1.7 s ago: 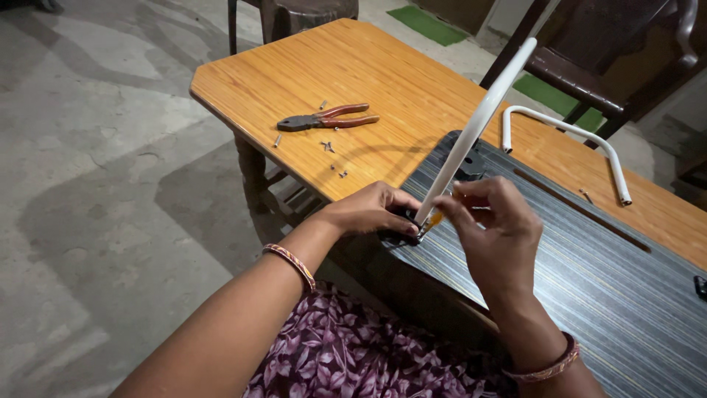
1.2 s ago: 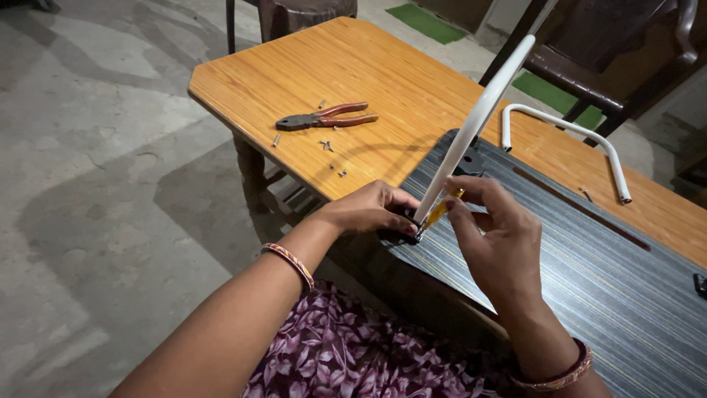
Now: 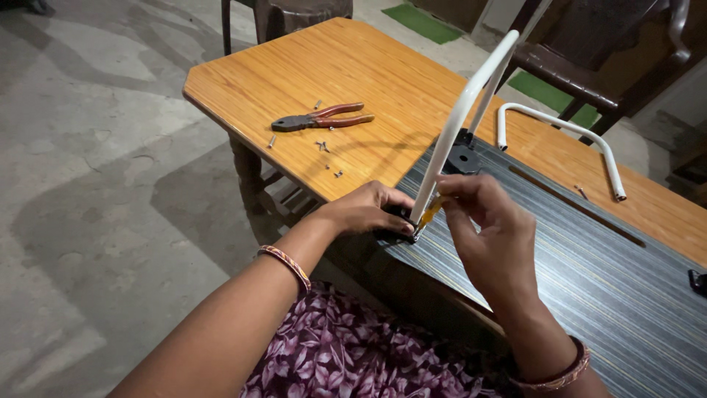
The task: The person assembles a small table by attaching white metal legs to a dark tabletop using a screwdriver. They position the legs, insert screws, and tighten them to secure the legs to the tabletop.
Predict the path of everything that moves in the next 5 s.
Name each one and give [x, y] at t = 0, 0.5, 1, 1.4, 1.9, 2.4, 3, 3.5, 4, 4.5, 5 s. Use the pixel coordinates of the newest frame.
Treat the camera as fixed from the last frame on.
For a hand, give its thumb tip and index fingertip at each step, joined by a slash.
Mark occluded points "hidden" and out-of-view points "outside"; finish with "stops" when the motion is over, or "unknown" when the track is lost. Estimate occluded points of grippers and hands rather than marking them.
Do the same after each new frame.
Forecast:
right hand: [443, 200]/[443, 190] [446, 196]/[453, 190] [448, 197]/[445, 182] [448, 199]/[451, 187] [447, 202]/[443, 187] [448, 203]/[451, 190] [452, 198]/[457, 186] [451, 203]/[448, 191] [447, 200]/[456, 181] [440, 206]/[449, 198] [447, 205]/[449, 191]

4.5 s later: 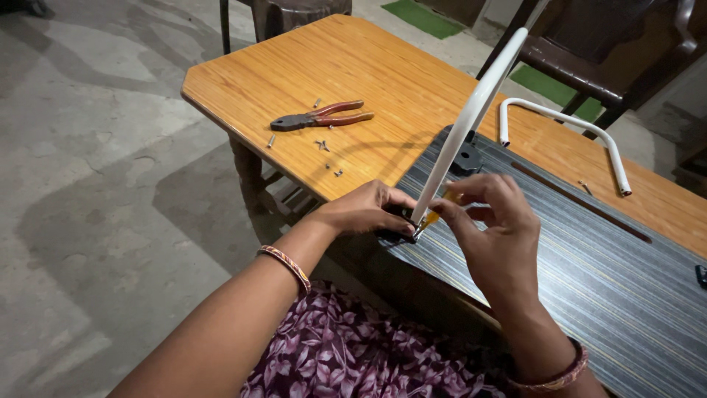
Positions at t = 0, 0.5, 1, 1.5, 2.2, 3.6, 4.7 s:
left hand: [409, 234]/[422, 214] [411, 233]/[422, 216] [410, 234]/[423, 217] [411, 231]/[424, 214] [411, 225]/[424, 211] [412, 228]/[423, 212] [410, 248]/[421, 224]
right hand: [439, 204]/[449, 195] [447, 202]/[448, 188] [455, 201]/[452, 187] [451, 201]/[451, 182] [452, 191]/[449, 173] [453, 195]/[454, 181] [444, 203]/[446, 189]

